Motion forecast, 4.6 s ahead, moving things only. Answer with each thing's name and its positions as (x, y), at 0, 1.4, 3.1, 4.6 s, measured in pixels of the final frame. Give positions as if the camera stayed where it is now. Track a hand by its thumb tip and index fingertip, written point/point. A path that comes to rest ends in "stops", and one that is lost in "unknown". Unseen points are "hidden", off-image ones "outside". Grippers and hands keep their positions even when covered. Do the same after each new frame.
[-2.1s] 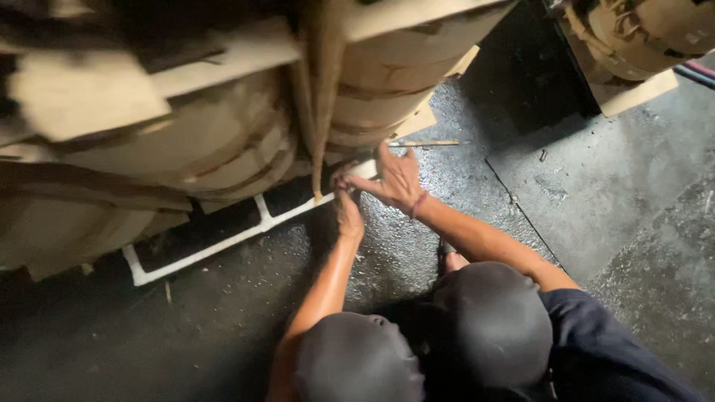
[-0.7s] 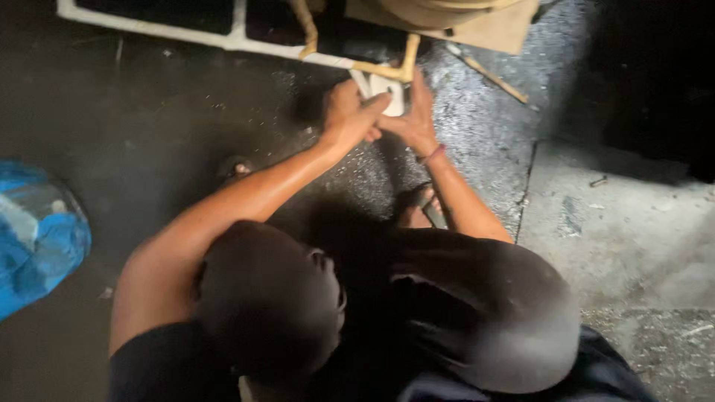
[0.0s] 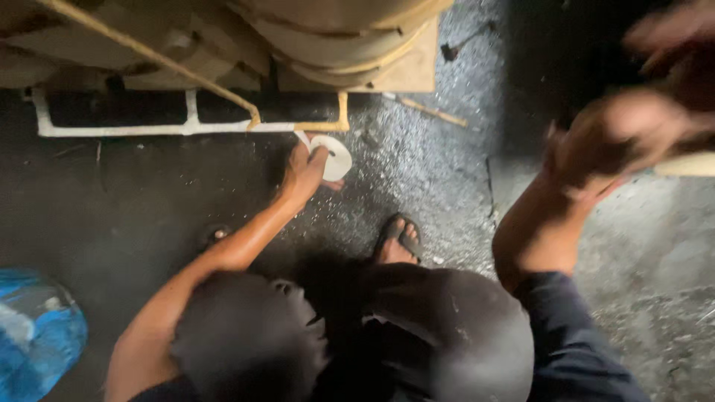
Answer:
roll of white cloth tape: (331, 157) (339, 150) (338, 145) (323, 118)
left hand: (322, 149)/(327, 142) (333, 139)/(337, 130) (332, 137)/(338, 132) (314, 148)/(311, 106)
right hand: (484, 128)/(509, 89) (432, 104)/(453, 89) unknown

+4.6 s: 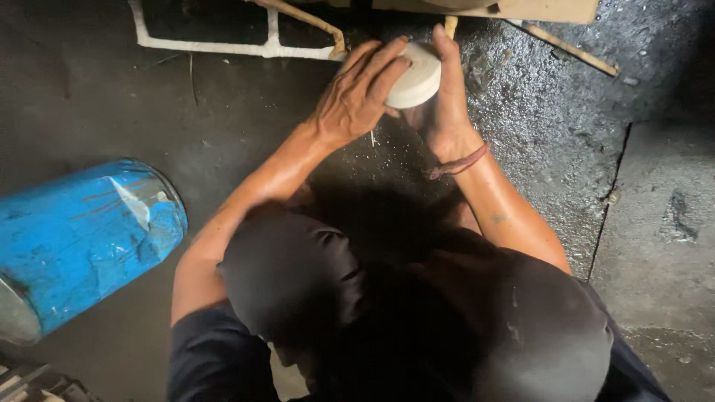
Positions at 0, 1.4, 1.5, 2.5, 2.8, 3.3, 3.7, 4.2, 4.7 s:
roll of white cloth tape: (411, 75) (418, 44) (422, 44) (431, 46) (436, 80) (450, 86) (490, 89) (477, 115) (483, 120)
left hand: (395, 108)/(399, 60) (427, 69)/(414, 34) (429, 70)/(416, 34) (414, 75)/(413, 35) (412, 75)/(407, 50) (453, 90)/(436, 72) (460, 88)/(461, 80) (445, 80)/(463, 75) (483, 120)/(479, 90)
right hand: (444, 39)/(400, 56) (432, 78)/(464, 52) (443, 81)/(480, 58) (422, 78)/(431, 46) (436, 98)/(442, 70) (456, 110)/(451, 66) (490, 104)/(488, 71) (469, 115)/(487, 80) (489, 128)/(498, 95)

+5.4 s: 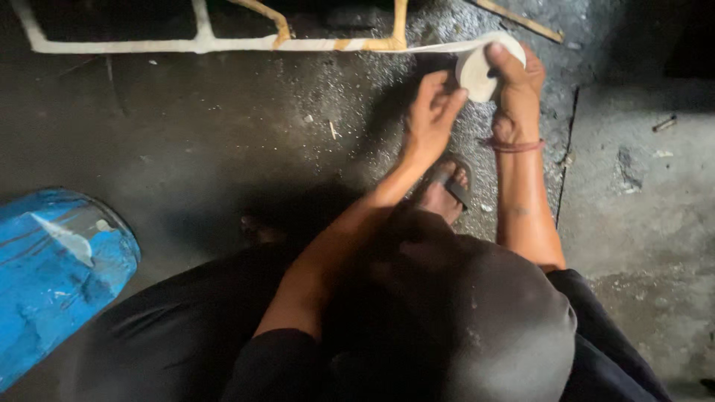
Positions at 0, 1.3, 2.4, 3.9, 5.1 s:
roll of white cloth tape: (489, 67) (362, 19) (431, 22) (424, 11) (431, 16)
left hand: (462, 94)/(453, 76) (379, 39)/outside (406, 29)/(394, 9) (386, 27)/outside (398, 17)/(395, 27)
right hand: (491, 50)/(490, 46) (354, 31)/outside (428, 43)/(442, 16) (407, 18)/outside (415, 34)/(427, 10)

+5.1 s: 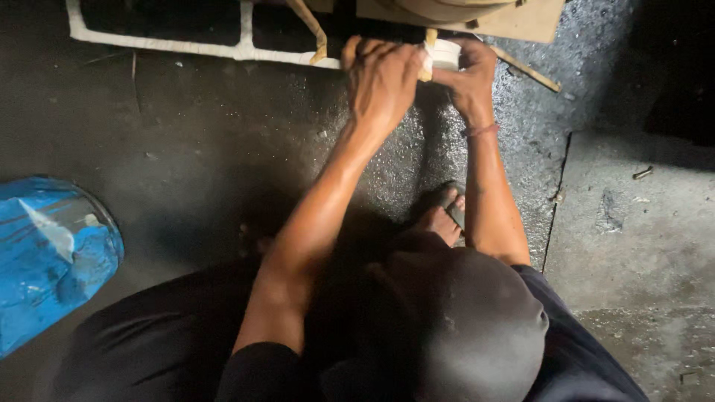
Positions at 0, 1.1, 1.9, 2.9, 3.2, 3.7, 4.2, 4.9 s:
roll of white cloth tape: (440, 56) (406, 55) (397, 48) (501, 65) (504, 61) (494, 55) (405, 53) (405, 49)
left hand: (414, 52)/(409, 60) (377, 54)/(394, 23) (363, 56)/(368, 26) (449, 107)/(445, 53) (453, 93)/(441, 40) (450, 74)/(440, 41) (391, 79)/(403, 26) (371, 55)/(378, 33)
right hand: (424, 69)/(436, 51) (416, 70)/(439, 48) (391, 71)/(403, 43) (481, 66)/(503, 55) (480, 68)/(508, 58) (470, 62)/(500, 40) (403, 63)/(416, 36) (394, 69)/(409, 41)

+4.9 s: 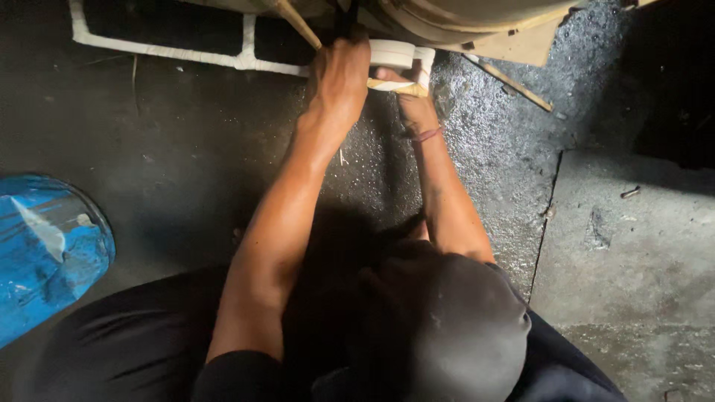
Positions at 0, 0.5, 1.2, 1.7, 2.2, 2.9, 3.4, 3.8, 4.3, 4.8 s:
roll of white cloth tape: (390, 55) (427, 74) (357, 83) (355, 89) (393, 89) (473, 87) (492, 94) (452, 84) (381, 83) (395, 80)
left hand: (355, 59)/(362, 38) (398, 63)/(400, 54) (405, 58)/(398, 53) (409, 54)/(398, 55) (411, 47)/(403, 55) (415, 49)/(405, 54) (433, 73)/(434, 54) (413, 81)/(418, 60) (397, 109)/(389, 51) (399, 95)/(390, 60)
right hand: (379, 74)/(395, 48) (413, 90)/(426, 74) (379, 89)/(390, 73) (377, 89)/(389, 74) (397, 80)/(403, 80) (459, 95)/(484, 81) (478, 104)/(499, 88) (438, 90)/(462, 75) (385, 87)/(398, 62) (396, 94)/(405, 68)

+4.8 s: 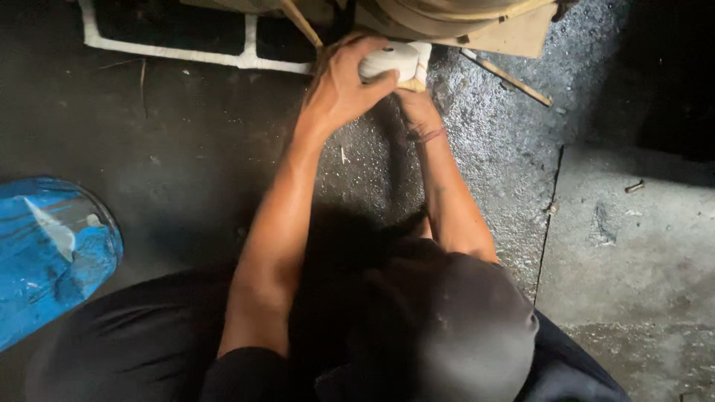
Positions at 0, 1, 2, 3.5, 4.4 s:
roll of white cloth tape: (388, 63) (445, 69) (476, 71) (419, 56) (419, 68)
left hand: (392, 77)/(383, 43) (423, 52)/(417, 58) (441, 98)/(430, 46) (408, 89)/(405, 67) (436, 95)/(437, 75)
right hand: (390, 83)/(399, 57) (433, 78)/(453, 63) (458, 74)/(481, 68) (404, 67)/(426, 31) (425, 75)/(440, 53)

